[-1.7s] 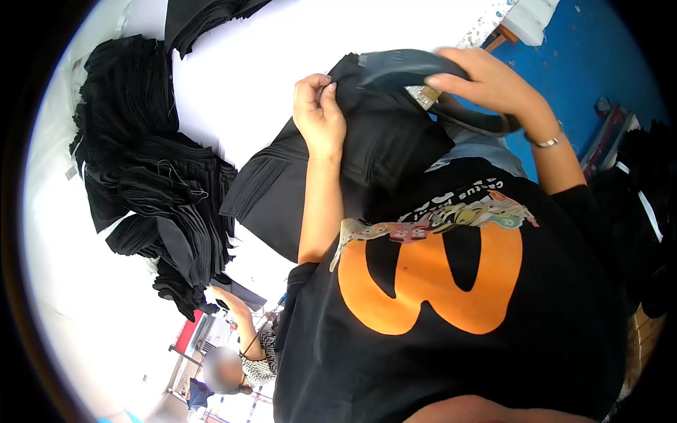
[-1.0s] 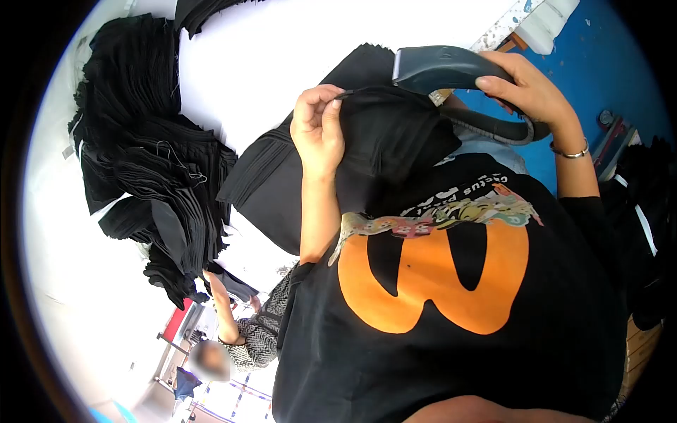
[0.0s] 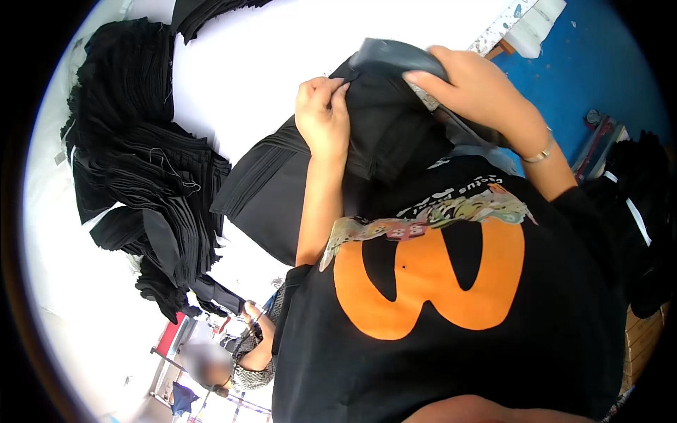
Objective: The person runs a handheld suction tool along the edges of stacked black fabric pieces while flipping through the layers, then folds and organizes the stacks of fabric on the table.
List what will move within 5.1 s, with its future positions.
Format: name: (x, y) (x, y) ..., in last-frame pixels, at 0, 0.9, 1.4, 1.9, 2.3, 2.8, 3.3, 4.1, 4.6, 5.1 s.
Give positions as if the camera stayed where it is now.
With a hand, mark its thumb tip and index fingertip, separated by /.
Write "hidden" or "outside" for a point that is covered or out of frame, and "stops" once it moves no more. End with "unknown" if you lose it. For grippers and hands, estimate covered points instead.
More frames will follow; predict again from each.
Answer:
dark handheld suction tool with hose: (407, 60) (401, 55) (428, 66) (412, 58) (401, 57) (434, 73) (406, 66) (429, 74) (420, 75) (429, 77)
left hand: (349, 87)/(338, 78) (352, 88)/(344, 87) (353, 77)/(341, 67) (361, 83)/(351, 76) (338, 74)/(329, 64) (340, 82)/(337, 77) (343, 87)/(345, 79) (349, 84)/(342, 78) (353, 74)/(340, 64) (342, 82)/(348, 76)
right hand: (412, 76)/(435, 69) (416, 74)/(434, 76) (436, 78)/(452, 85) (422, 71)/(428, 61) (406, 72)/(422, 67) (439, 81)/(450, 71) (418, 87)/(431, 75) (439, 89)/(450, 82) (425, 92)/(442, 81) (440, 85)/(447, 72)

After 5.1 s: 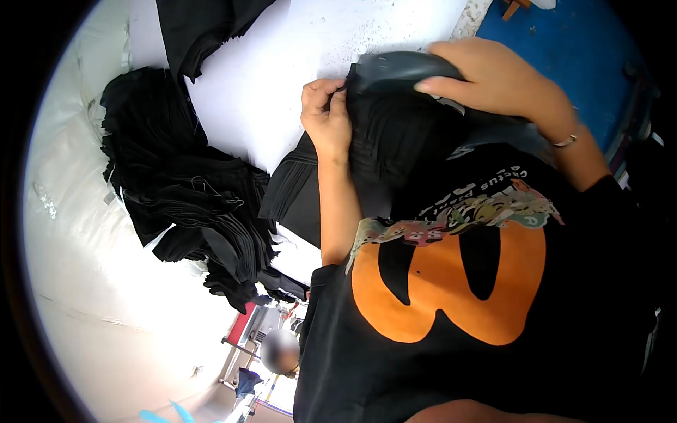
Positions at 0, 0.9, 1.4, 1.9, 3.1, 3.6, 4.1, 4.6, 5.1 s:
dark handheld suction tool with hose: (413, 71) (456, 39) (459, 51) (397, 49) outside (418, 85) (410, 11) (382, 2) (382, 116)
fanned stack of black fabric pieces: (362, 154) (361, 156) (363, 153) (368, 145) (361, 143) (361, 142) (358, 142) (359, 140) (355, 156)
left hand: (339, 90)/(341, 84) (365, 88)/(342, 100) (368, 66)/(345, 61) (356, 68)/(339, 65) (339, 90)/(340, 89) (357, 63)/(343, 57) (355, 53)/(354, 47) (352, 62)/(353, 57) (349, 75)/(335, 63)
right hand: (423, 80)/(435, 58) (478, 67)/(488, 65) (488, 79)/(480, 68) (408, 66)/(430, 53) (470, 8)/(470, 11) (430, 100)/(446, 83) (427, 20)/(443, 20) (401, 13)/(422, 10) (390, 129)/(418, 101)

